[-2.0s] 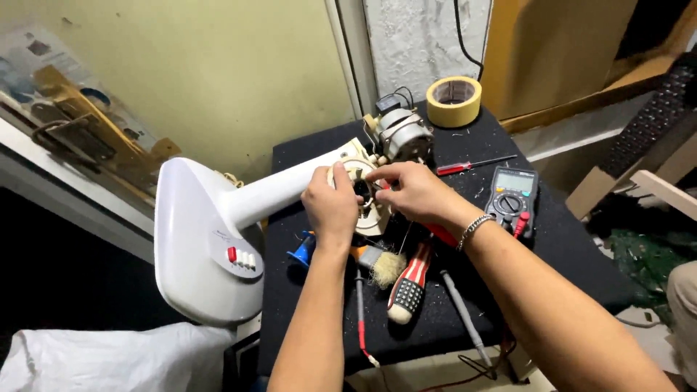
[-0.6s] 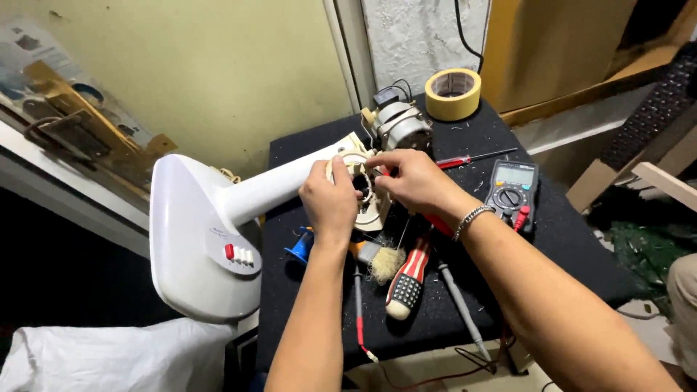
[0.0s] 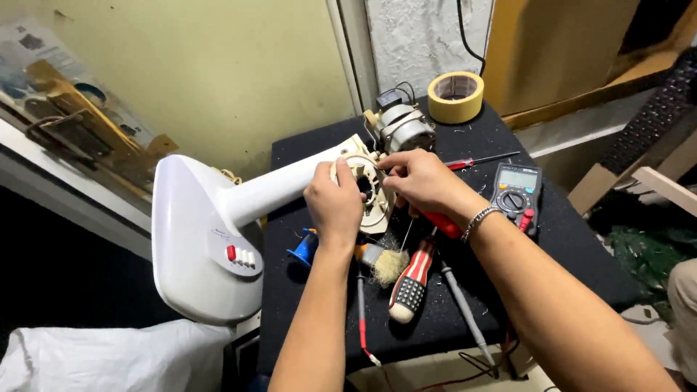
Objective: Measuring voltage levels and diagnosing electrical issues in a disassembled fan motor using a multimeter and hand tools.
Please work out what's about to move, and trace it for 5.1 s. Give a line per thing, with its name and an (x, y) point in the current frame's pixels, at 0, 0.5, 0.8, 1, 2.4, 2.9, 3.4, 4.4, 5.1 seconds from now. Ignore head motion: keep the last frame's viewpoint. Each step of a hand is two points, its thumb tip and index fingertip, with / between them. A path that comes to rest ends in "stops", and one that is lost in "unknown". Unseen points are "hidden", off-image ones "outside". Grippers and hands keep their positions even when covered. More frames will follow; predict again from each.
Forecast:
cream plastic motor cover: (365, 194) (367, 193) (365, 193) (356, 181) hidden (367, 160) (389, 140) (358, 179) (353, 183)
red utility knife: (431, 213) (429, 214) (426, 214) (415, 180) (409, 161) (406, 179) (433, 154) (409, 206) (404, 212)
left hand: (340, 162)/(349, 175) (338, 160)/(351, 175) (329, 159)/(350, 179) (327, 159)/(344, 157) unknown
right hand: (387, 186)/(376, 175) (387, 186)/(375, 176) (384, 175)/(371, 159) (389, 150)/(382, 124) (393, 150)/(398, 118) (391, 161)/(391, 140) (407, 118)/(411, 85) (382, 143)/(384, 123) (361, 183)/(351, 157)

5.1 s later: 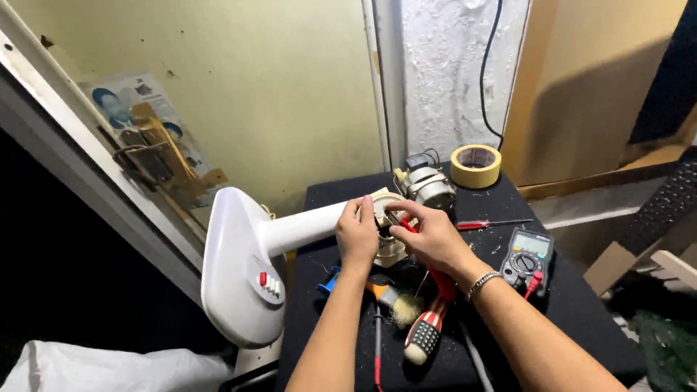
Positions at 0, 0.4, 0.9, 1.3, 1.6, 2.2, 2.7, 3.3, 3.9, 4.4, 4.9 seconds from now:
red utility knife: (428, 259) (430, 262) (432, 264) (433, 264) (434, 265) (429, 243) (430, 243) (436, 258) (435, 269) (443, 273) (445, 263)
left hand: (365, 196)/(371, 206) (369, 196)/(374, 212) (372, 197)/(374, 213) (372, 197)/(375, 213) (372, 197)/(376, 212) (375, 198)/(378, 212) (376, 198)/(378, 213) (367, 199)/(375, 219) (364, 200)/(373, 222) (362, 201)/(369, 222) (372, 199)/(372, 206)
right hand: (393, 229)/(386, 206) (398, 227)/(390, 209) (398, 231)/(389, 212) (398, 231)/(388, 213) (399, 230)/(390, 211) (400, 232)/(390, 216) (401, 229)/(390, 214) (400, 232)/(392, 218) (397, 231)/(396, 219) (399, 231)/(398, 219) (417, 209)/(417, 201)

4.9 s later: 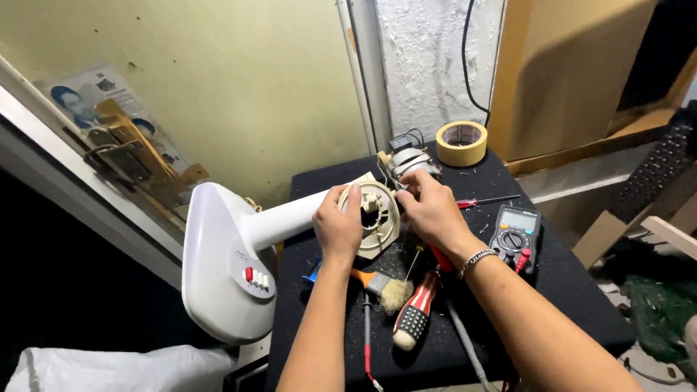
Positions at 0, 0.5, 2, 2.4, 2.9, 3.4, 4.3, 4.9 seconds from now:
cream plastic motor cover: (371, 219) (373, 220) (372, 223) (372, 223) (373, 224) (372, 224) (372, 223) (369, 202)
left hand: (354, 185)/(355, 192) (355, 189)/(358, 188) (351, 191)/(355, 190) (353, 190)/(357, 189) (356, 190)/(360, 189) (353, 191)/(357, 190) (354, 192)/(358, 190) (346, 189)/(345, 180)
right hand: (401, 192)/(402, 183) (390, 206)/(384, 200) (390, 211)/(382, 205) (392, 205)/(384, 198) (391, 205)/(380, 198) (389, 206)/(378, 198) (387, 208)/(378, 200) (393, 197)/(388, 178)

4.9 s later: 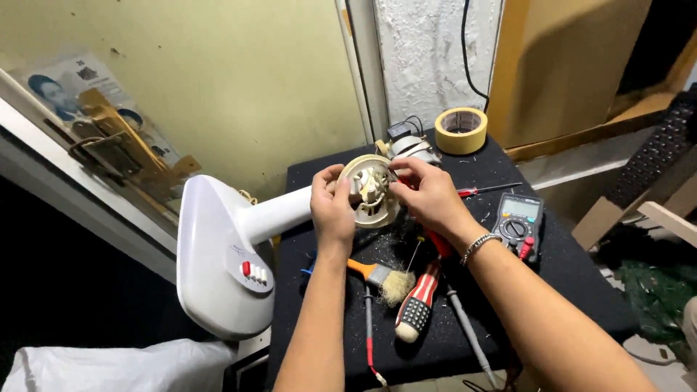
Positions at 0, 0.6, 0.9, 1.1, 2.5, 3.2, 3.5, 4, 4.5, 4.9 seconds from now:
cream plastic motor cover: (368, 192) (370, 212) stops
red utility knife: (430, 231) (428, 238) (430, 236) (434, 235) (432, 234) (431, 237) stops
left hand: (344, 178)/(343, 169) (352, 179)/(356, 184) (357, 179)/(360, 187) (360, 180)/(362, 189) (357, 181)/(361, 189) stops
right hand: (392, 186)/(387, 166) (389, 200)/(379, 187) (389, 197)/(379, 186) (393, 197)/(381, 187) (388, 200)/(376, 190) (389, 201)/(377, 193) (386, 202)/(375, 194) (386, 201)/(375, 191) (383, 207)/(372, 196) (382, 208)/(372, 195)

